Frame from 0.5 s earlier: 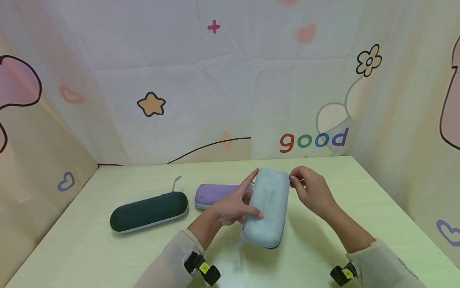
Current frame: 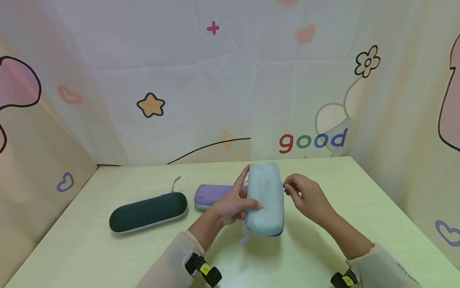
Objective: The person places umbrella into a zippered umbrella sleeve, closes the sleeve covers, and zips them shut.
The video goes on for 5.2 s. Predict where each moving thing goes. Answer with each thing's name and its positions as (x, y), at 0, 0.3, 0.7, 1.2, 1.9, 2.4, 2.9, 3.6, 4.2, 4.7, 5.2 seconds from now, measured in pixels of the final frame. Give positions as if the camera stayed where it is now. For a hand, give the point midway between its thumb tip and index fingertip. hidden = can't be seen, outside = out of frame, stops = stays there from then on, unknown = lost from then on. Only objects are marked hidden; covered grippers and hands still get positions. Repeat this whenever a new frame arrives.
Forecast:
light blue zippered umbrella case: (265, 199) (263, 193) (256, 184) (247, 178) (253, 184) (259, 186) (254, 179) (259, 177) (267, 199) (281, 205) (293, 200)
left hand: (255, 182) (252, 178) (243, 173) (234, 170) (232, 165) (238, 169) (233, 168) (237, 170) (248, 182) (264, 188) (277, 184)
right hand: (284, 184) (282, 186) (281, 189) (278, 192) (290, 182) (296, 179) (293, 188) (291, 190) (306, 186) (309, 190) (304, 190)

